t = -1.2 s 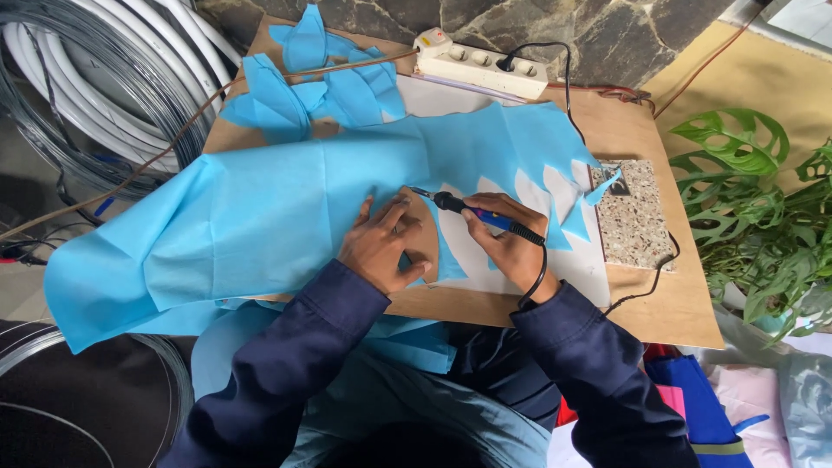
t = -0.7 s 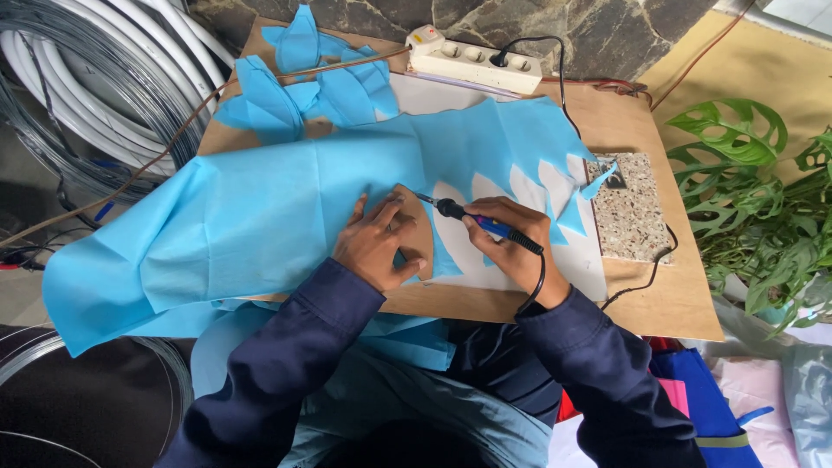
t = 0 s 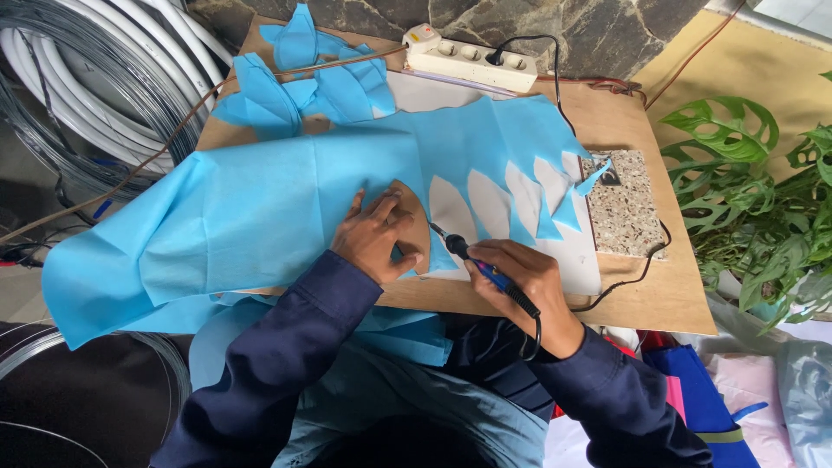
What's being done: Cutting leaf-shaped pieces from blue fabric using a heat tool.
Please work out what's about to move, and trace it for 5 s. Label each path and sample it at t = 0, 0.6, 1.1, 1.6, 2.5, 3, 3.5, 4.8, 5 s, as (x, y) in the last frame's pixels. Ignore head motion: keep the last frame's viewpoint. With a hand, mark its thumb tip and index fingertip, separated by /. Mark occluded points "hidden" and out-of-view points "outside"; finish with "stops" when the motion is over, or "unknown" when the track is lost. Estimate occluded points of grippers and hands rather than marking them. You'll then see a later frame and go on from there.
blue and black soldering iron: (484, 268) (487, 312) (524, 328) (640, 188) (619, 194) (619, 194) (619, 194) (629, 195) (640, 187)
right hand: (472, 264)/(465, 254) (471, 298)/(464, 285) (509, 332)/(504, 313) (644, 200)/(633, 192) (466, 283)/(456, 247) (440, 217)/(441, 206) (414, 189)/(401, 175) (627, 199)/(623, 196) (637, 197)/(627, 188)

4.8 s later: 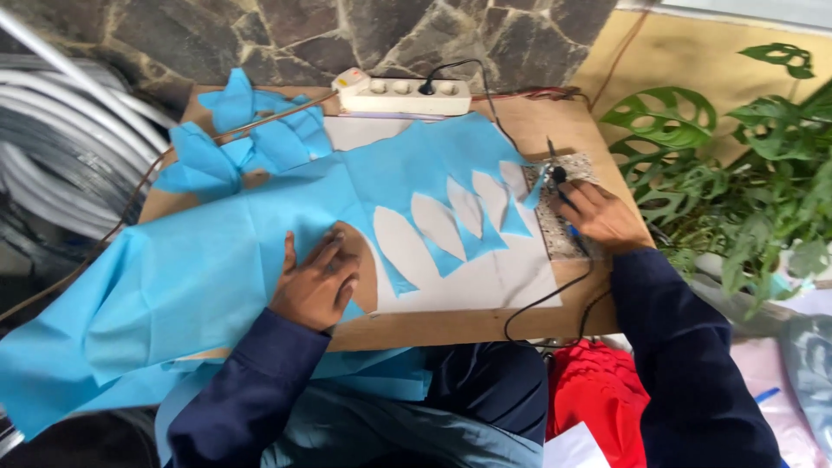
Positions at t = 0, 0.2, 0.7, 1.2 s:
blue and black soldering iron: (566, 202) (572, 192) (422, 201) (314, 203)
left hand: (356, 283)/(356, 267) (357, 281)/(355, 273) (370, 297)/(361, 270) (346, 285)/(344, 284)
right hand: (563, 206)/(561, 203) (570, 203)/(560, 195) (402, 201)/(398, 188) (293, 205)/(294, 196)

